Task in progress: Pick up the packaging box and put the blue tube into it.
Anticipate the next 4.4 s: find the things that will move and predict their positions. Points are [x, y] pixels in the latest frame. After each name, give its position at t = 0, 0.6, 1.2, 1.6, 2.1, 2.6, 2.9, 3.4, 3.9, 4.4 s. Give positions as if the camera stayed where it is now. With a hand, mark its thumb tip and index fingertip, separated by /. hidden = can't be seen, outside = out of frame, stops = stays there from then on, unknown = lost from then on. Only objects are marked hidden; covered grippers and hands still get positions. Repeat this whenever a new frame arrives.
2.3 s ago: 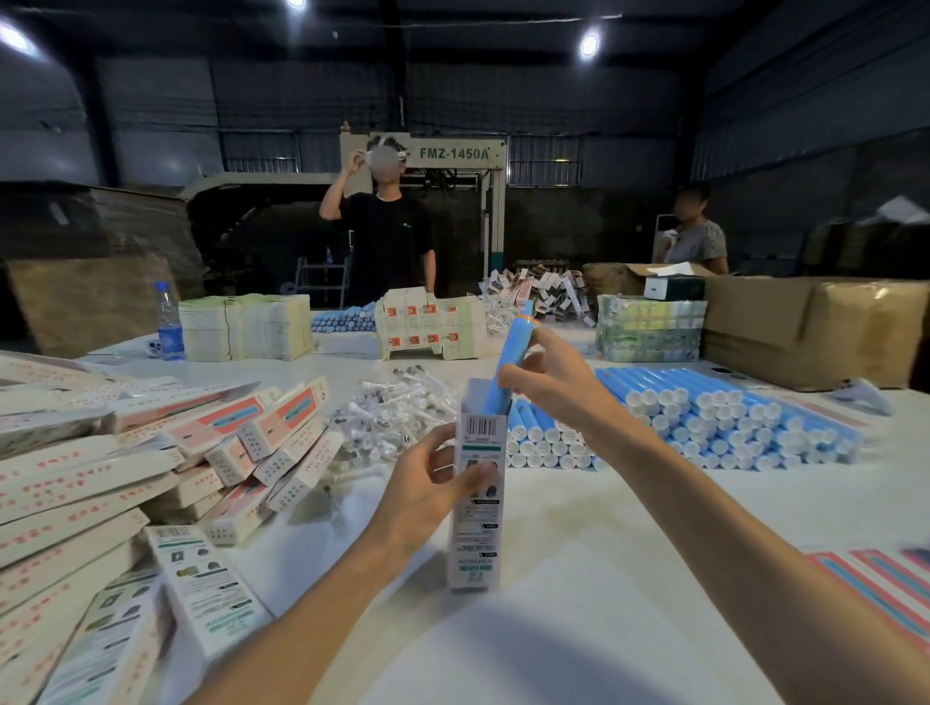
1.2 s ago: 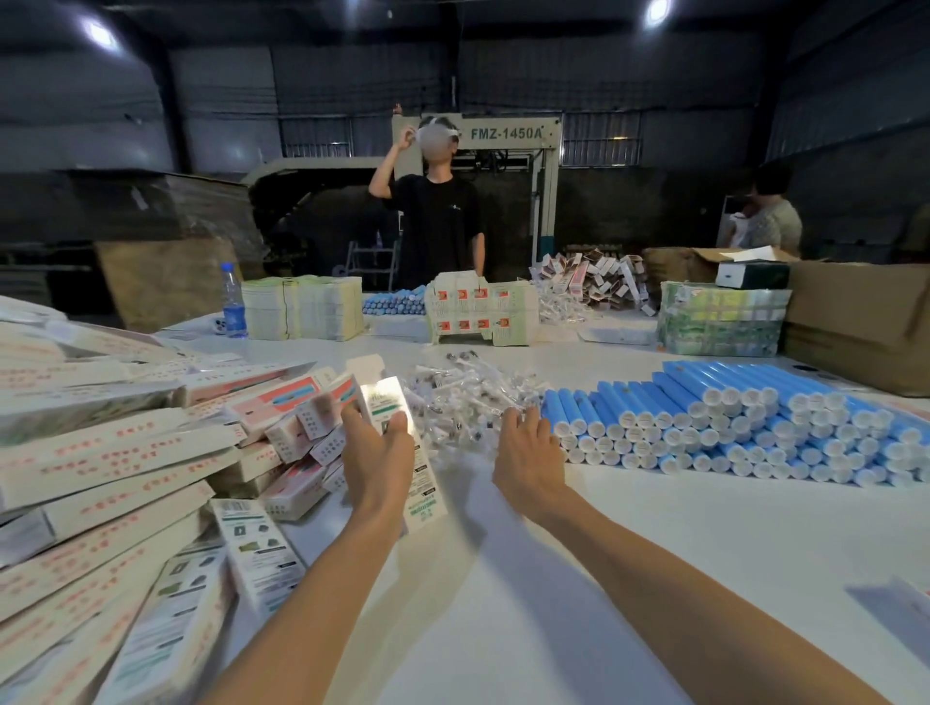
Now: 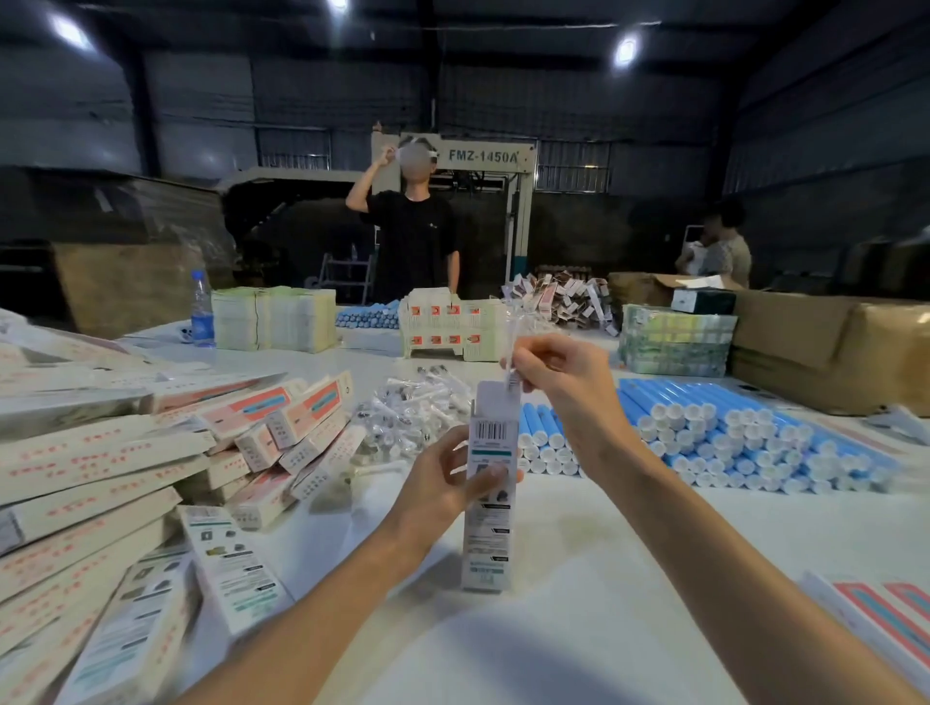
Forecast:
white packaging box: [490, 499] [493, 505] [491, 502] [486, 502] [496, 506] [498, 515] stops
wrapped white brush head: [513, 349] [509, 386] hidden hidden hidden hidden hidden hidden hidden hidden
left hand: [508, 468]/[494, 430] [512, 462]/[497, 433] [510, 463]/[494, 430] [505, 466]/[470, 401] [513, 467]/[494, 414] [516, 472]/[500, 422] [516, 475]/[499, 421] [516, 476]/[479, 410] [520, 477]/[492, 411] [514, 476]/[494, 424]
right hand: [517, 357]/[507, 356] [507, 396]/[506, 375] [487, 420]/[499, 428] [511, 443]/[518, 405] [507, 444]/[502, 434] [521, 402]/[519, 389] [519, 409]/[515, 413] [519, 424]/[513, 413] [518, 426]/[501, 419] [517, 446]/[506, 424]

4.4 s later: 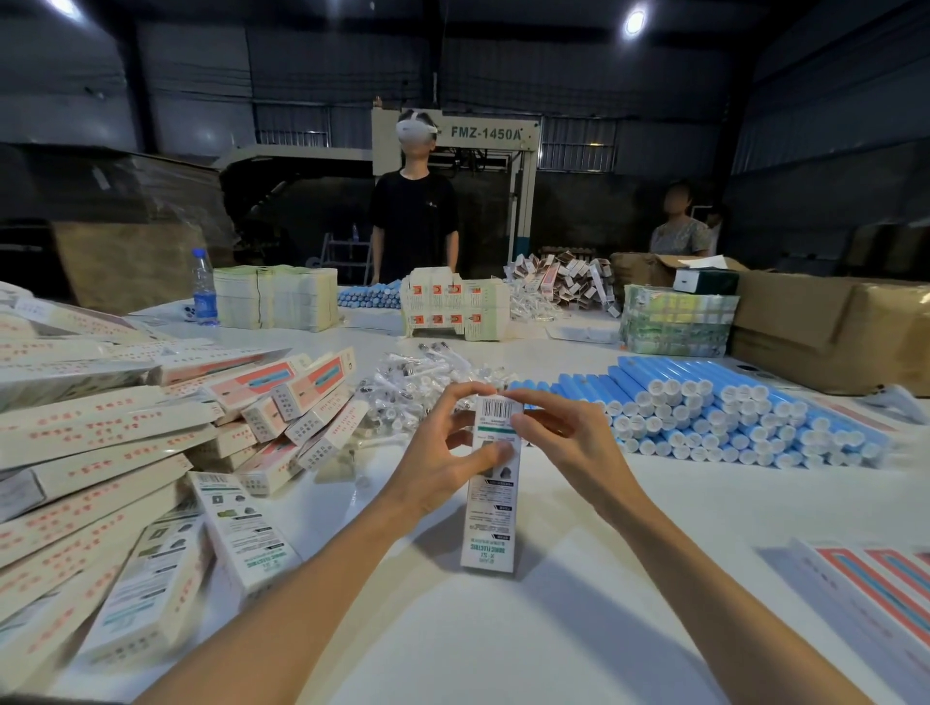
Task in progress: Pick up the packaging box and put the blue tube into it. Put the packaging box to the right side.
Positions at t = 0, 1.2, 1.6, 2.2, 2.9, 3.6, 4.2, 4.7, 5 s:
white packaging box: [493, 484] [891, 508] outside outside hidden hidden hidden hidden hidden
white packaging box: [243, 531] [243, 531] [243, 531] [243, 531] [284, 502] [329, 470] [460, 447] [461, 445] [483, 451]
left hand: [512, 444]/[492, 395] [532, 497]/[551, 487] [525, 500]/[546, 509] [515, 495]/[542, 509] [290, 472]/[244, 452] [376, 444]/[353, 395] [493, 421]/[462, 396] [470, 403]/[465, 398] [481, 419]/[483, 404]
right hand: [514, 417]/[504, 396] [872, 511]/[907, 497] outside outside [513, 478]/[497, 480] [503, 486]/[489, 490] [560, 421]/[548, 419] [643, 377]/[641, 377] [638, 363]/[635, 354]

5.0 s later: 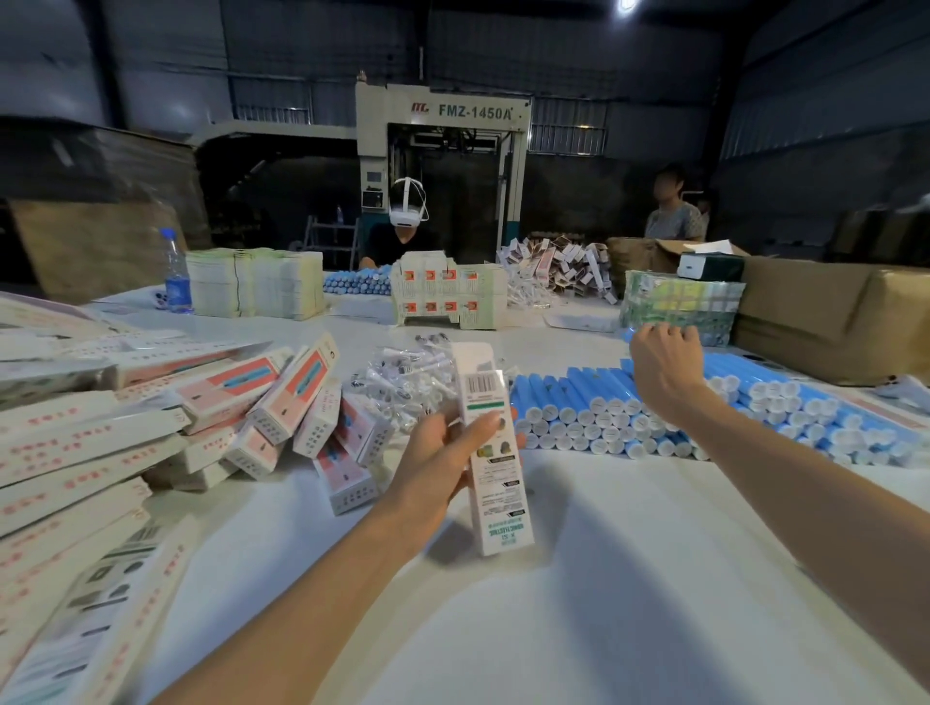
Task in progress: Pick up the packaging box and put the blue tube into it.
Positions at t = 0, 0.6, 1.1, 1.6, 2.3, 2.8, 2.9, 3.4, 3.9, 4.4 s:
white packaging box: [494, 458] [503, 475] [503, 473] [370, 438] [365, 423] [411, 441] [422, 442] [456, 456] [485, 472] [483, 476]
blue tube: [639, 340] [582, 307] [520, 355] hidden hidden hidden hidden hidden hidden hidden
wrapped white brush head: hidden hidden hidden hidden hidden hidden [491, 438] [562, 345] [493, 331] hidden
left hand: [494, 424]/[493, 406] [524, 437]/[515, 412] [525, 429]/[518, 407] [366, 397]/[343, 376] [354, 381]/[348, 374] [412, 396]/[410, 384] [426, 399]/[425, 388] [466, 410]/[459, 391] [504, 436]/[483, 408] [499, 431]/[478, 413]
right hand: [659, 356]/[654, 347] [578, 300]/[633, 249] [507, 362]/[518, 342] [497, 425]/[483, 415] [462, 416]/[456, 406] [499, 454]/[497, 446] [504, 471]/[507, 470] [546, 357]/[572, 310] [483, 348]/[487, 309] [484, 375]/[468, 358]

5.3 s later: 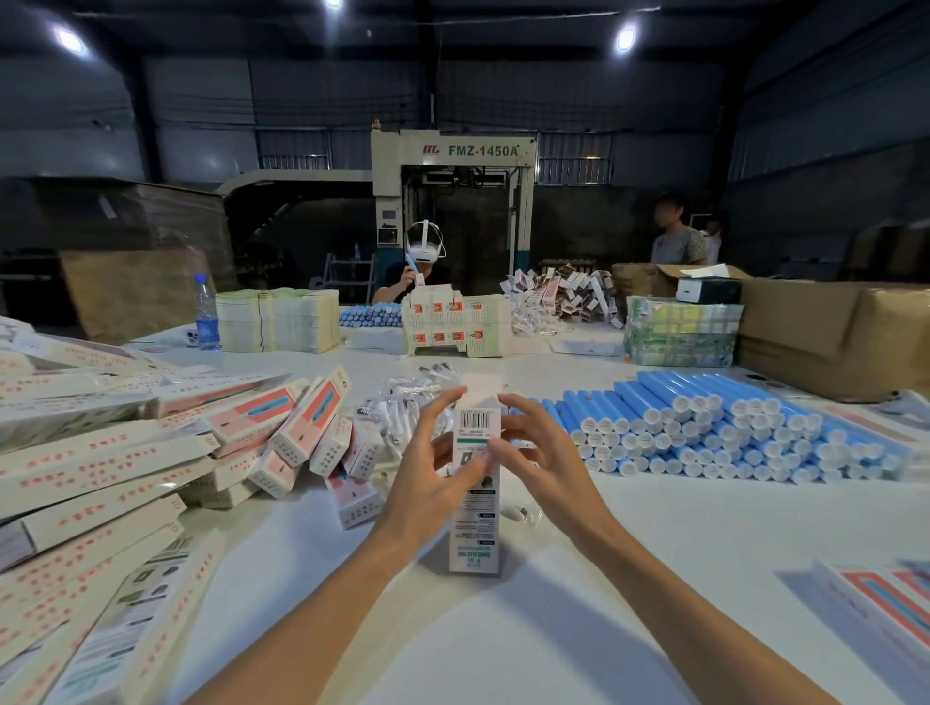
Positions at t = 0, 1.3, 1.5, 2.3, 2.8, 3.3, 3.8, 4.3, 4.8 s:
white packaging box: [475, 488] [492, 512] [490, 512] [498, 524] [491, 496] [488, 497] [488, 498] [559, 513] [652, 548]
left hand: [496, 444]/[462, 386] [516, 468]/[491, 416] [513, 471]/[480, 413] [523, 485]/[490, 419] [519, 470]/[489, 402] [513, 468]/[479, 405] [508, 462]/[473, 407] [546, 467]/[522, 408] [603, 512]/[586, 455]
right hand: [493, 438]/[497, 399] [515, 406]/[510, 416] [508, 411]/[505, 416] [508, 423]/[501, 429] [512, 404]/[501, 398] [508, 427]/[495, 407] [501, 427]/[495, 396] [561, 463]/[526, 450] [636, 495]/[608, 485]

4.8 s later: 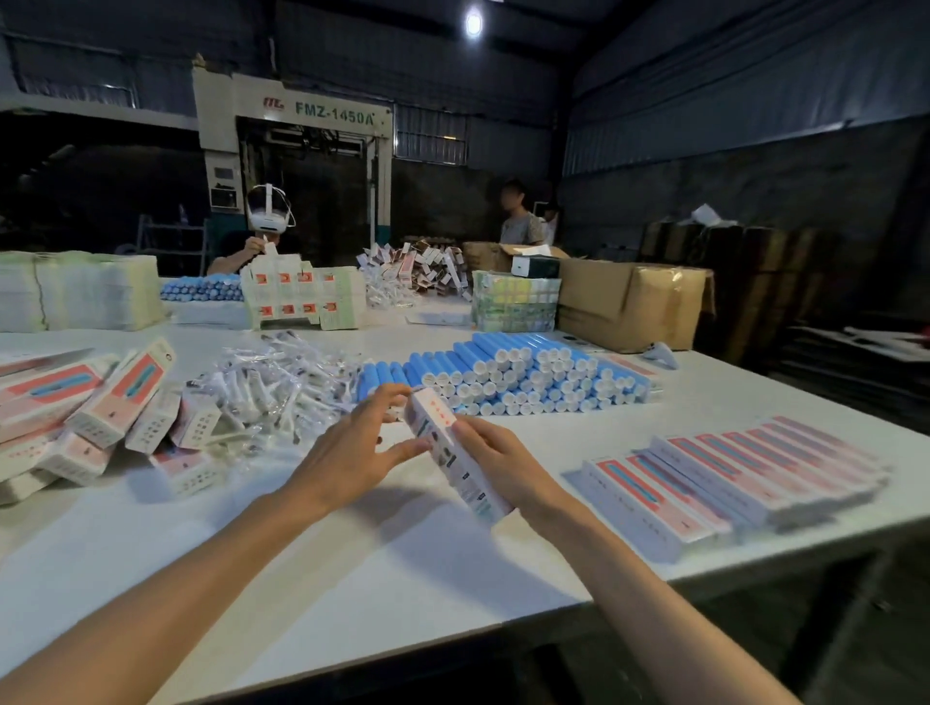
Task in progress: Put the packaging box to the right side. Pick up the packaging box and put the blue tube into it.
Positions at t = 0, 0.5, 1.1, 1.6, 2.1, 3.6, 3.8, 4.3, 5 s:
white packaging box: [458, 456] [678, 478] [690, 488] hidden hidden hidden hidden hidden hidden
white packaging box: outside outside outside outside outside [308, 406] [313, 410] [323, 418] [290, 411]
blue tube: hidden hidden hidden hidden hidden [402, 332] [416, 304] [367, 324] hidden
left hand: [429, 441]/[416, 397] [402, 459]/[418, 458] [386, 466]/[397, 469] [53, 506]/[8, 480] [27, 578]/outside [324, 394]/[306, 379] [333, 394]/[313, 376] [343, 400]/[327, 385] [311, 392]/[292, 378]
right hand: [454, 424]/[435, 421] [652, 471]/[667, 441] [547, 419]/[547, 423] [340, 457]/[336, 468] [348, 461]/[342, 473] [413, 351]/[417, 322] [399, 309]/[408, 305] [349, 329]/[360, 321] [345, 356]/[345, 329]

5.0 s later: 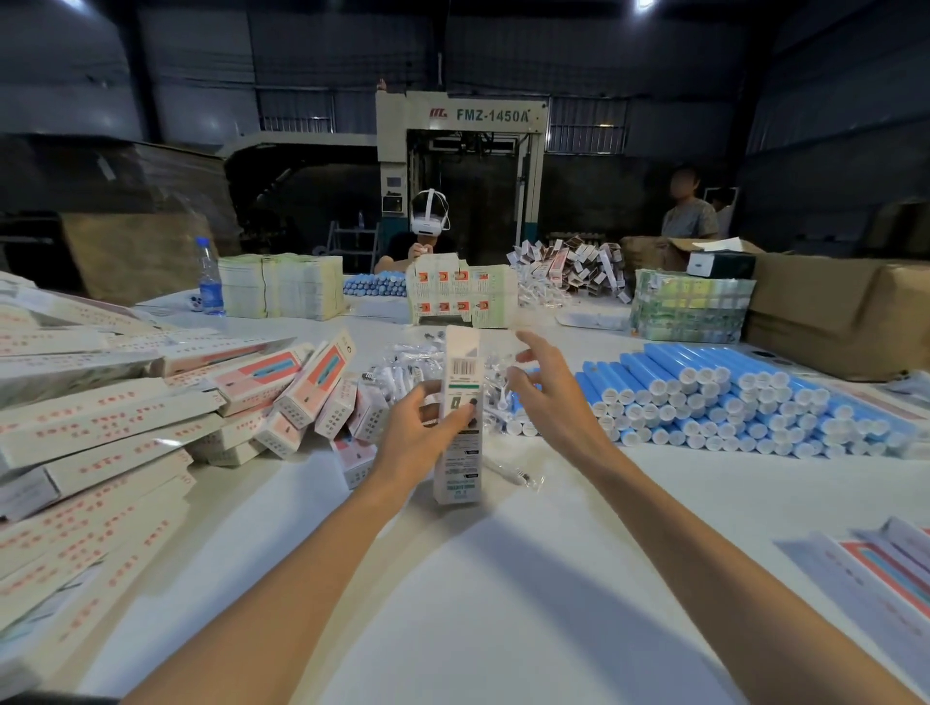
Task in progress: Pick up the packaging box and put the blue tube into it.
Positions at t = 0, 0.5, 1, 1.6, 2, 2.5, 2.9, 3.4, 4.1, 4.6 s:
white packaging box: [459, 424] [464, 417] [491, 432] [489, 430] [485, 436] [504, 438] [509, 444] [531, 462] [521, 464] [519, 463]
wrapped white brush head: [509, 472] [525, 402] [546, 308] [503, 327] hidden hidden hidden hidden hidden hidden
left hand: [474, 401]/[456, 383] [462, 407]/[445, 390] [498, 418]/[483, 391] [502, 419]/[489, 392] [499, 417]/[484, 394] [508, 418]/[466, 354] [513, 422]/[488, 366] [533, 441]/[514, 378] [535, 438]/[501, 370] [533, 433]/[504, 367]
right hand: [512, 365]/[511, 335] [512, 448]/[512, 456] [537, 300]/[553, 275] [494, 333]/[495, 314] [509, 367]/[498, 353] [504, 406]/[510, 362] [504, 409]/[505, 384] [545, 366]/[542, 352] [535, 367]/[533, 369] [532, 378]/[517, 375]

